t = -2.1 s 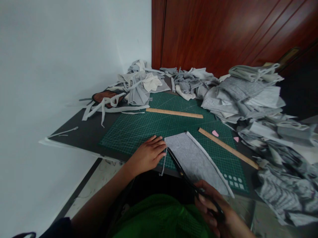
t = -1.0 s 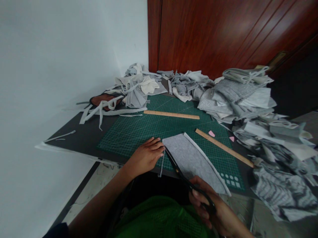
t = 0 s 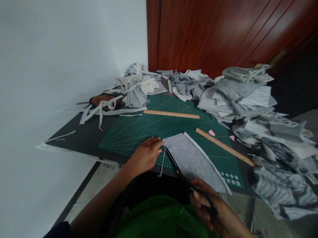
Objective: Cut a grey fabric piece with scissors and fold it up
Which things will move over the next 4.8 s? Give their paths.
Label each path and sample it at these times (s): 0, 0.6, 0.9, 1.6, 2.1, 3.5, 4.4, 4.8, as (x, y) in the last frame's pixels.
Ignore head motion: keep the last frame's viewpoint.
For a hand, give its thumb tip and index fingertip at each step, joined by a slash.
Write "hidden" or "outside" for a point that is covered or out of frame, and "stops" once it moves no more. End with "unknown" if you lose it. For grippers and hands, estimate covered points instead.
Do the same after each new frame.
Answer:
right hand: (194, 190)/(191, 188) (193, 190)/(191, 187) (194, 189)/(190, 186) (194, 186)/(190, 184) (197, 182)/(192, 180) (187, 190)/(186, 186) stops

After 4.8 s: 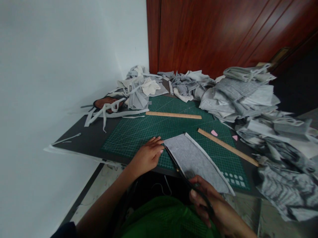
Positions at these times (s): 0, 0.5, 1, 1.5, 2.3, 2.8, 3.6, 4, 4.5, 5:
left hand: (161, 151)/(167, 147) (160, 149)/(167, 146) (160, 146)/(165, 144) (161, 146)/(166, 145) (162, 148)/(166, 145) (161, 148)/(166, 139) (161, 148)/(167, 143) stops
right hand: (191, 189)/(189, 185) (192, 189)/(191, 185) (193, 189)/(191, 184) (197, 186)/(192, 183) (197, 180)/(192, 178) (196, 181)/(192, 179) (200, 181)/(193, 180) (200, 180)/(193, 181) (194, 184)/(191, 182) (195, 183)/(192, 180)

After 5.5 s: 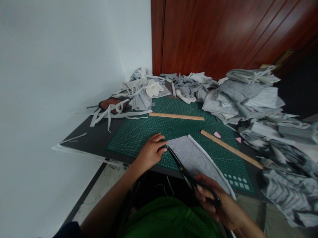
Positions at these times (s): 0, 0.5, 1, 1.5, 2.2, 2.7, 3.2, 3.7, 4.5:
right hand: (198, 185)/(195, 181) (198, 182)/(194, 179) (199, 183)/(194, 181) (198, 179)/(194, 180) (201, 180)/(195, 182) (200, 181)/(195, 180) (199, 180)/(195, 180) stops

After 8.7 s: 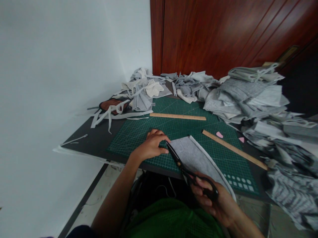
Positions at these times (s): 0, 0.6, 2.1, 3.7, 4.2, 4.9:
black tailor's scissors: (188, 173) (187, 174) (199, 146) (203, 149) stops
grey fabric piece with white edges: (200, 163) (200, 163) (195, 150) stops
left hand: (167, 151)/(170, 144) (167, 151)/(170, 144) (169, 150)/(160, 134) unknown
right hand: (197, 177)/(194, 177) (197, 179)/(193, 178) (194, 148)/(198, 146) stops

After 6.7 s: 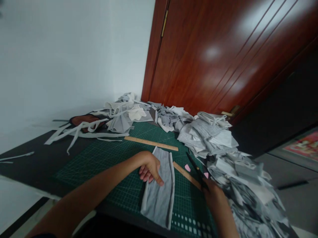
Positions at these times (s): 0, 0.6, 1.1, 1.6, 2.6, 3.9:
grey fabric piece with white edges: (161, 186) (162, 171) (159, 176) (158, 176) (158, 180) (159, 179)
left hand: (163, 183)/(155, 177) (160, 157)/(158, 159) (156, 185)/(149, 182) (150, 149)/(154, 156) (152, 173)/(150, 166) (155, 167)/(153, 159)

